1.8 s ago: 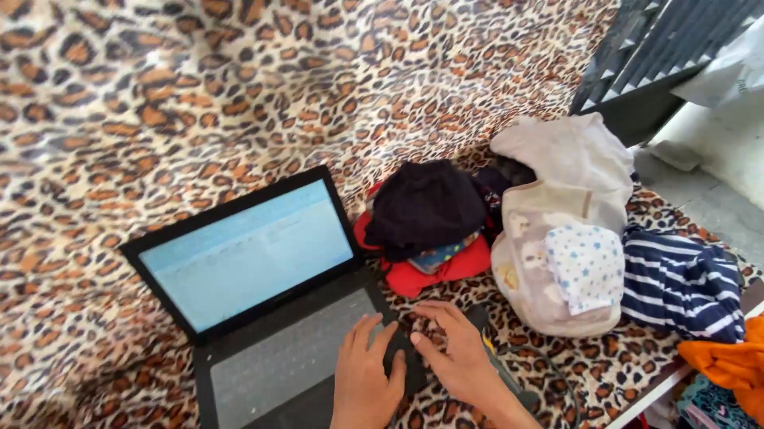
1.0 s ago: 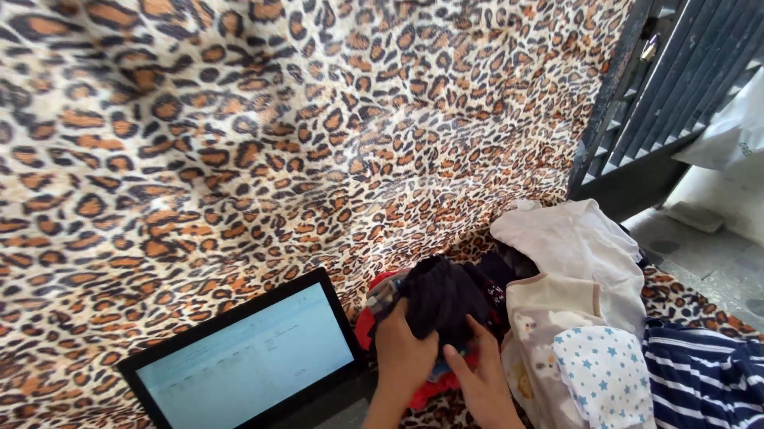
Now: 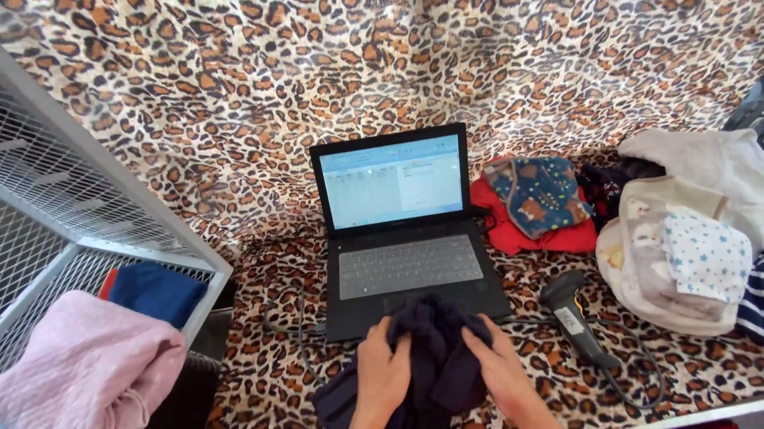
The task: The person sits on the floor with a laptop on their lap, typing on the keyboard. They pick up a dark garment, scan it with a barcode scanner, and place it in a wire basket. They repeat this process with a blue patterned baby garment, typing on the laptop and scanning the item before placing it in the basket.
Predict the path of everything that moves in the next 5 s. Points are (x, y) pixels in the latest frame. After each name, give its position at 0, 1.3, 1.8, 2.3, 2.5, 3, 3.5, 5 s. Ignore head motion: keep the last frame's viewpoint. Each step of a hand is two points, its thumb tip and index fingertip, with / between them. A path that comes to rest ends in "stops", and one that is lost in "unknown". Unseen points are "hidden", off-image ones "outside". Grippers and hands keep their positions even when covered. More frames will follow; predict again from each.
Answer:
dark navy garment with elastic waistband: (427, 363) (436, 372) (417, 376) (415, 356) stops
left hand: (406, 333)/(409, 336) (369, 331)/(377, 315) (373, 311)/(372, 309) (377, 289)/(368, 281) (391, 295)/(379, 281) (383, 293)/(370, 281) stops
right hand: (468, 330)/(463, 323) (481, 325)/(478, 301) (458, 325)/(456, 307) (450, 291)/(459, 277) (452, 292)/(460, 277) (451, 295)/(461, 279) (449, 295)/(462, 273) (450, 295)/(464, 272)

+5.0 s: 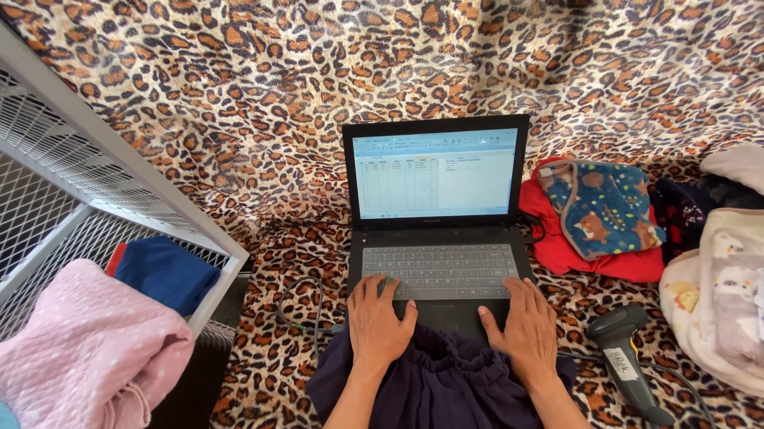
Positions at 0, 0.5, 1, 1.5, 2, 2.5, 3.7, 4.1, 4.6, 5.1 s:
left hand: (410, 300)/(398, 282) (411, 300)/(398, 283) (411, 300)/(398, 282) (410, 303)/(400, 272) (423, 279)/(404, 259) (418, 277)/(393, 257) (412, 279)/(400, 271) (414, 292)/(400, 282) (407, 292)/(392, 282) (405, 291)/(384, 274)
right hand: (483, 310)/(501, 285) (487, 309)/(499, 293) (485, 309)/(509, 285) (482, 307)/(500, 284) (439, 296)/(448, 272) (440, 283)/(455, 261) (484, 304)/(506, 279) (485, 307)/(502, 285) (482, 303)/(511, 278) (482, 304)/(506, 279)

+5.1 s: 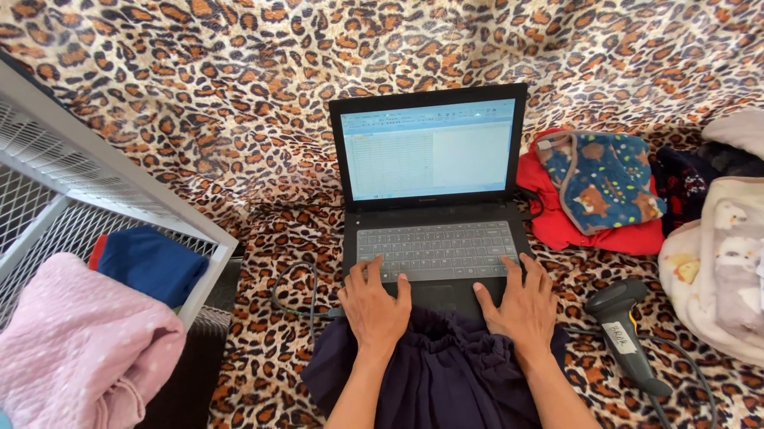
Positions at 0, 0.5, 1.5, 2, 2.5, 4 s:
left hand: (401, 276)/(379, 258) (402, 276)/(380, 257) (401, 274)/(387, 265) (401, 273)/(388, 266) (401, 275)/(389, 267) (411, 275)/(398, 259)
right hand: (480, 286)/(504, 259) (481, 286)/(507, 264) (477, 284)/(508, 265) (481, 283)/(507, 266) (482, 283)/(508, 269) (437, 269)/(454, 249)

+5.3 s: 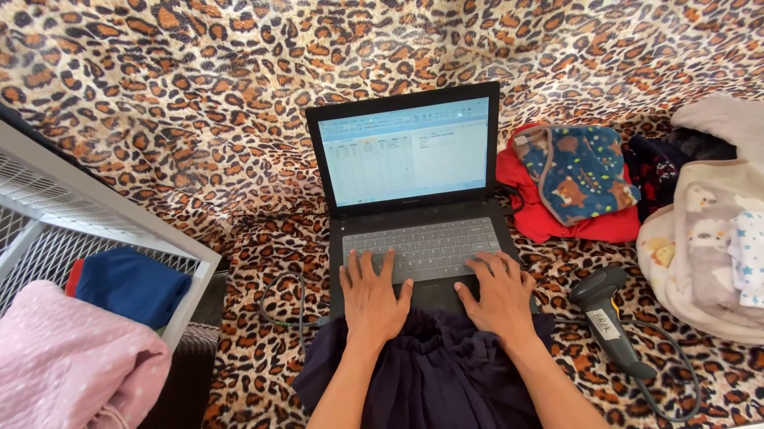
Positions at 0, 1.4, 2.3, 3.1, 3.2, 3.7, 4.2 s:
left hand: (409, 280)/(389, 254) (389, 273)/(372, 262) (391, 273)/(375, 261) (391, 275)/(377, 264) (390, 275)/(375, 259) (392, 275)/(379, 265) (393, 276)/(380, 267)
right hand: (457, 282)/(469, 262) (416, 296)/(427, 274) (458, 287)/(482, 254) (405, 288)/(410, 264) (406, 288)/(411, 265) (425, 290)/(434, 265) (442, 276)/(459, 248)

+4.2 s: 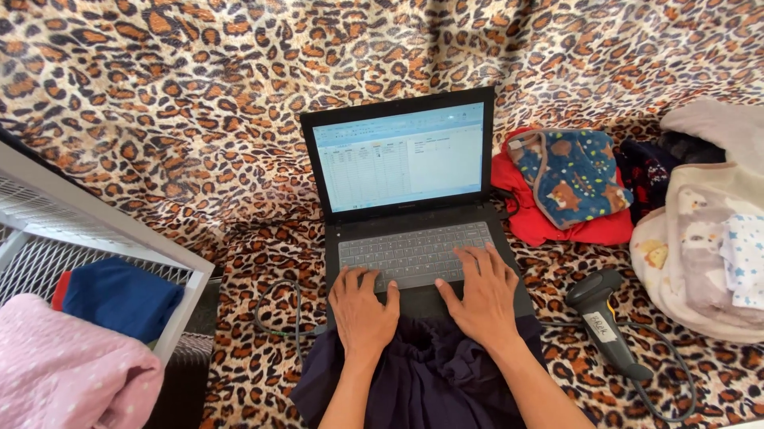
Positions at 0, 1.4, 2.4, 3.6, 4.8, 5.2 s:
left hand: (391, 283)/(378, 274) (394, 283)/(379, 273) (399, 284)/(388, 263) (395, 281)/(386, 271) (399, 279)/(376, 260) (414, 275)/(368, 247)
right hand: (441, 282)/(457, 254) (418, 295)/(426, 268) (402, 295)/(412, 274) (455, 281)/(474, 247) (467, 285)/(482, 267) (458, 288)/(480, 252)

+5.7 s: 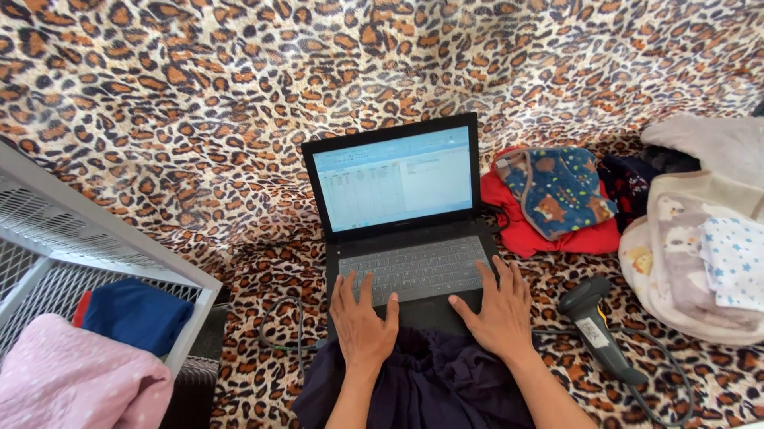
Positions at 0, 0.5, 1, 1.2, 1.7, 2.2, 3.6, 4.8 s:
dark navy garment with elastic waistband: (430, 381) (430, 381) (450, 397) (448, 385) (454, 386) (438, 391) (439, 389) (466, 384)
black handheld barcode scanner: (596, 329) (596, 329) (596, 329) (596, 329) (594, 322) (504, 385) (495, 380) (605, 319)
left hand: (392, 294)/(370, 274) (390, 295)/(376, 281) (406, 340)/(403, 337) (431, 341)/(415, 322) (413, 318)/(415, 332) (414, 318)/(416, 332) (413, 326)/(417, 331) (447, 365)/(424, 383)
right hand: (452, 296)/(477, 262) (450, 304)/(461, 278) (489, 319)/(489, 306) (482, 329)/(485, 300) (562, 333)/(606, 300) (506, 384)/(498, 396) (494, 377)/(477, 386) (582, 319)/(614, 298)

